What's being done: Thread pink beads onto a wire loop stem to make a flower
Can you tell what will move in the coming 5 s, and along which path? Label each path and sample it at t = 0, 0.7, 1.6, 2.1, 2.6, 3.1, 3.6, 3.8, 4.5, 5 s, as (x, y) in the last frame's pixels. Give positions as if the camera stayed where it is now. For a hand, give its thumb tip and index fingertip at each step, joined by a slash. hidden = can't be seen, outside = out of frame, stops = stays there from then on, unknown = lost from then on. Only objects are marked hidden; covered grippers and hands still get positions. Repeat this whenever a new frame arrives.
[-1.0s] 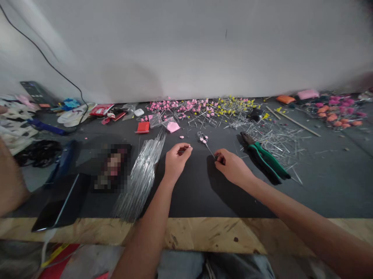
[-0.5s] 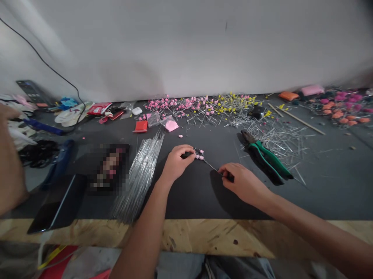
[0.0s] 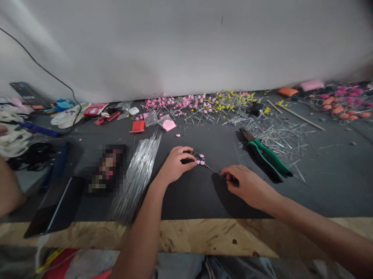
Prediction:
right hand: (232, 183)/(223, 178) (231, 182)/(222, 180) (228, 187)/(219, 186) (229, 188)/(219, 186) (229, 188)/(220, 187) (228, 188)/(219, 187) (211, 162)/(208, 160) (203, 159)/(201, 157) stops

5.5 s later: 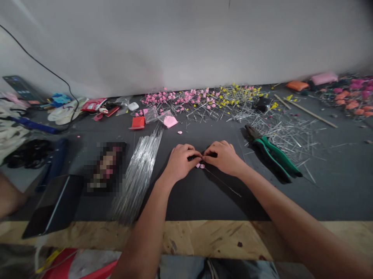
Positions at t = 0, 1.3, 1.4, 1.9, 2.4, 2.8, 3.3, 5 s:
wire loop stem with pink petals: (211, 173) (210, 172) (211, 172) (210, 172) (210, 173) (210, 173) (215, 172) (208, 157)
left hand: (200, 158)/(202, 158) (194, 157)/(199, 153) (194, 157)/(199, 153) (194, 157)/(199, 152) (192, 153)/(196, 150) (174, 144)/(177, 139) (178, 138)/(179, 129) (177, 135)/(180, 135)
right hand: (204, 157)/(205, 159) (204, 155)/(200, 156) (206, 153)/(201, 154) (202, 157)/(204, 159) (203, 157)/(205, 158) (219, 179)/(221, 176) (224, 182)/(232, 189) unknown

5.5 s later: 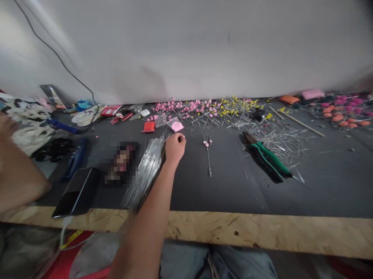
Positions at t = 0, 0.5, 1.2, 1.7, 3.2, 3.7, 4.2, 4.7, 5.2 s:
small pink clay lump: (182, 137) (184, 136) (212, 148) (213, 149) (196, 144) (212, 149) (213, 151) (208, 149) (204, 145)
left hand: (183, 137)/(185, 137) (185, 137)/(186, 136) (212, 150)/(212, 148) (212, 153)/(215, 150) (194, 146)/(197, 145) (207, 150)/(211, 147) (210, 153)/(215, 150) (206, 151)/(209, 149) (202, 147)/(205, 144)

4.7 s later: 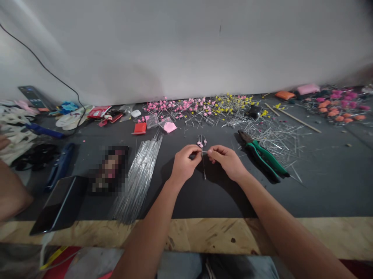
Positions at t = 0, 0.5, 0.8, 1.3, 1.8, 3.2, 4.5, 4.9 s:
small pink clay lump: (201, 152) (197, 147) (206, 152) (205, 151) (186, 146) (183, 147) stops
left hand: (200, 153)/(203, 152) (195, 149)/(198, 145) (206, 156)/(206, 148) (203, 154)/(207, 151) (186, 144)/(186, 143) (183, 144)/(182, 141) (208, 159)/(210, 152) (198, 152)/(201, 150)
right hand: (209, 152)/(209, 155) (211, 150)/(208, 148) (210, 152)/(207, 151) (212, 151)/(208, 150) (218, 145)/(215, 146) (217, 145)/(216, 146) (210, 153)/(210, 157) (209, 153)/(205, 155)

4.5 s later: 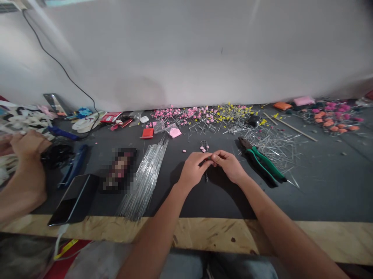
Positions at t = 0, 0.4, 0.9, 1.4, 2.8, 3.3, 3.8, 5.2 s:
left hand: (210, 162)/(212, 156) (201, 156)/(204, 154) (185, 163)/(190, 158) (194, 181)/(192, 167) (193, 174)/(182, 162) (192, 179)/(181, 166) stops
right hand: (212, 156)/(212, 160) (212, 156)/(208, 158) (216, 153)/(212, 156) stops

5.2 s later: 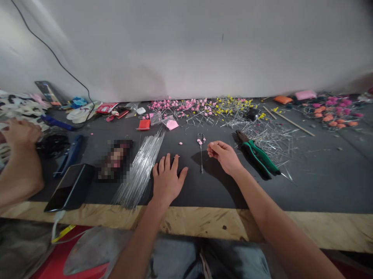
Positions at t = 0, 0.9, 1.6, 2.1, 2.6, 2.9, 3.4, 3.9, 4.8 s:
left hand: (185, 169)/(177, 156) (185, 169)/(180, 155) (185, 169)/(179, 156) (185, 169)/(178, 156) (185, 169)/(180, 156) (184, 169)/(178, 157) (183, 169)/(176, 156) (182, 168)/(173, 158) (174, 158)/(175, 157)

